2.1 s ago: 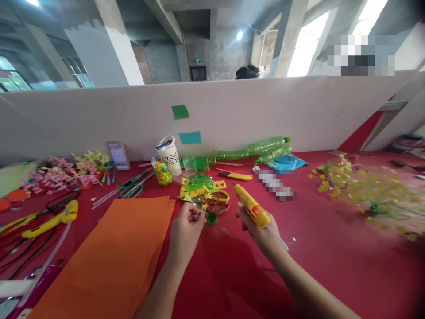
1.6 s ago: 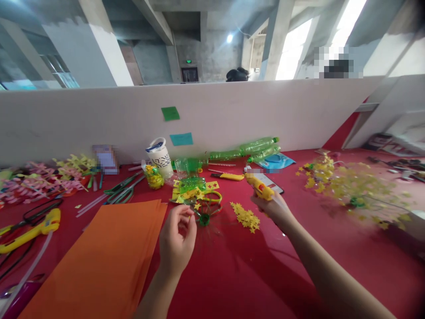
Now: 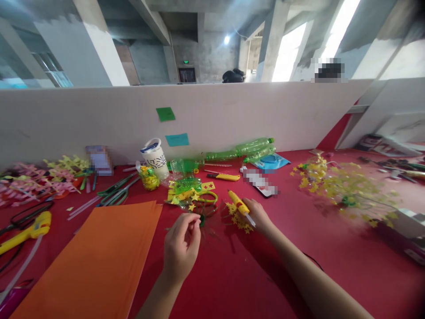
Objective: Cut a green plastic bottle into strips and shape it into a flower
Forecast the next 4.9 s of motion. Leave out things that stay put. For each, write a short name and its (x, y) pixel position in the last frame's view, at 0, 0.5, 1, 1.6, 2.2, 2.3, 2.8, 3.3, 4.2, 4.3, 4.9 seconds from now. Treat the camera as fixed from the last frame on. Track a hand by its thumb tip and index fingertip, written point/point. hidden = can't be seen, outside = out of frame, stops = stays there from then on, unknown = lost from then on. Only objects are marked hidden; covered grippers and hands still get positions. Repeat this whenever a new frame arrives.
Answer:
yellow hot glue gun: (239, 205) (250, 195) (242, 218) (230, 232) (230, 231) (229, 231) (229, 231) (237, 222) (237, 242) (241, 239) (246, 223)
small yellow paper star: hidden hidden hidden (196, 214) (196, 213) (196, 213) (196, 213) (201, 219) (216, 241) hidden hidden
left hand: (197, 226)/(200, 220) (205, 232)/(209, 225) (213, 234)/(218, 236) (193, 220)/(195, 223) (193, 220)/(196, 221) (193, 220)/(196, 220) (193, 220)/(196, 221) (198, 224)/(200, 228) (213, 235)/(214, 241) (210, 230)/(210, 238) (201, 214)/(199, 212)
right hand: (240, 211)/(245, 211) (238, 207)/(241, 208) (227, 225)/(228, 226) (222, 240)/(223, 242) (221, 240)/(224, 245) (221, 240)/(223, 245) (220, 240)/(222, 245) (226, 229)/(226, 231) (223, 238)/(223, 241) (226, 234)/(225, 238) (232, 225)/(230, 227)

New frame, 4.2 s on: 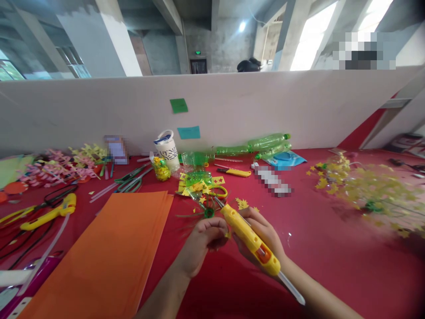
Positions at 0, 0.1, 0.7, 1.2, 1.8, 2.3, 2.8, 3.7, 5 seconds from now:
yellow hot glue gun: (250, 238) (254, 235) (261, 220) (263, 218) (259, 212) (252, 210) (247, 213) (238, 207) (239, 206)
left hand: (224, 229)/(225, 235) (222, 224)/(221, 231) (212, 207)/(211, 205) (207, 210)/(211, 209) (209, 212)/(209, 206) (212, 207)/(210, 204) (218, 211)/(218, 212) (225, 217)/(225, 213) (225, 218)/(223, 215)
right hand: (236, 233)/(235, 235) (238, 229)/(238, 233) (245, 221)/(243, 223) (249, 219)/(248, 222) (246, 212)/(246, 217) (240, 211)/(239, 215) (237, 216)/(238, 220) (235, 216)/(237, 217) (230, 212)/(238, 216)

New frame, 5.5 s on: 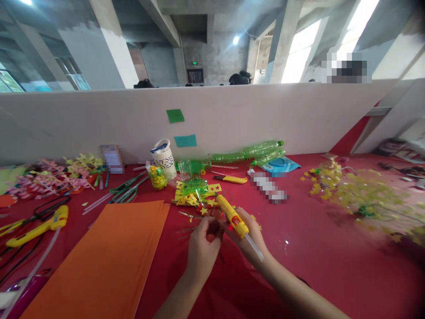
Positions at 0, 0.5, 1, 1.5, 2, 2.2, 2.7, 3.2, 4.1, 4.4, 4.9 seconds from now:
yellow hot glue gun: (232, 216) (236, 214) (237, 215) (232, 221) (247, 212) (255, 202) (252, 209) (259, 211) stops
green plastic bottle top cut into strips: (212, 227) (213, 226) (210, 221) (210, 222) (210, 221) (211, 220) (211, 222) (209, 221) (205, 214) (199, 213) (205, 214)
left hand: (222, 227)/(220, 225) (222, 227)/(219, 225) (213, 222)/(206, 213) (207, 221)/(203, 215) (196, 217)/(195, 212) (191, 213)/(190, 211) (190, 214)/(190, 211) (180, 210)/(179, 208) (210, 221)/(208, 210) (204, 219)/(204, 210) (207, 221)/(209, 214)
right hand: (225, 222)/(231, 225) (227, 221)/(234, 224) (229, 219)/(233, 222) (228, 223)/(232, 225) (240, 217)/(242, 214) (253, 213)/(251, 208) (267, 215)/(255, 202) (219, 221)/(221, 217) (218, 210)/(220, 216) (217, 205)/(217, 207) (218, 207)/(217, 202)

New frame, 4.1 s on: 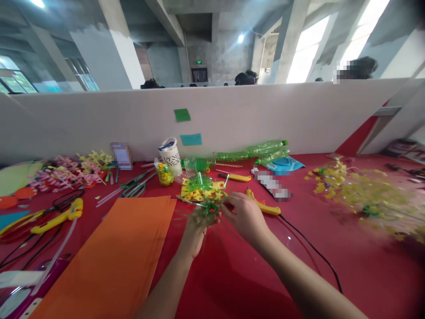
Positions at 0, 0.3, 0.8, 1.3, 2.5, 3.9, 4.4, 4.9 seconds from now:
right hand: (223, 205)/(225, 210) (223, 199)/(223, 201) (224, 201)/(223, 197) (225, 201)/(224, 194) (224, 205)/(216, 196) (225, 204)/(218, 198) (225, 207)/(223, 211) (223, 209)/(220, 207)

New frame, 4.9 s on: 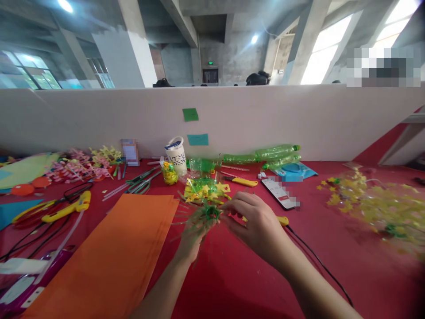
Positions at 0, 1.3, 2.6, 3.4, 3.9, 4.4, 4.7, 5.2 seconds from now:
left hand: (213, 220)/(212, 209) (212, 217)/(214, 214) (216, 222)/(217, 216) (213, 223)/(217, 214) (215, 222)/(217, 220) (213, 223)/(215, 212) (213, 221)/(215, 211) (213, 219)/(208, 212)
right hand: (226, 215)/(223, 213) (226, 215)/(226, 217) (230, 213)/(226, 219) (232, 215)/(225, 204) (230, 214)/(226, 217) (230, 216)/(224, 211) (236, 217)/(229, 209) (229, 213)/(227, 213)

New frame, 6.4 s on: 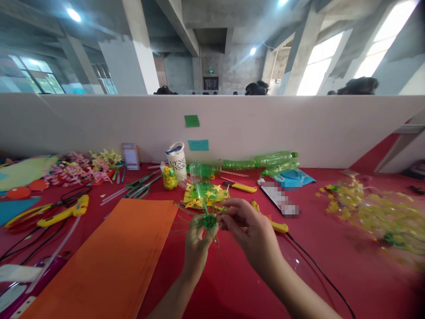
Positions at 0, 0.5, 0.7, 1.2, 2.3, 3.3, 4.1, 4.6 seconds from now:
right hand: (228, 218)/(223, 210) (226, 220)/(220, 217) (227, 221)/(220, 222) (228, 222)/(223, 221) (216, 235)/(215, 246) (223, 231)/(217, 231) (220, 229)/(216, 233) (221, 227)/(216, 227)

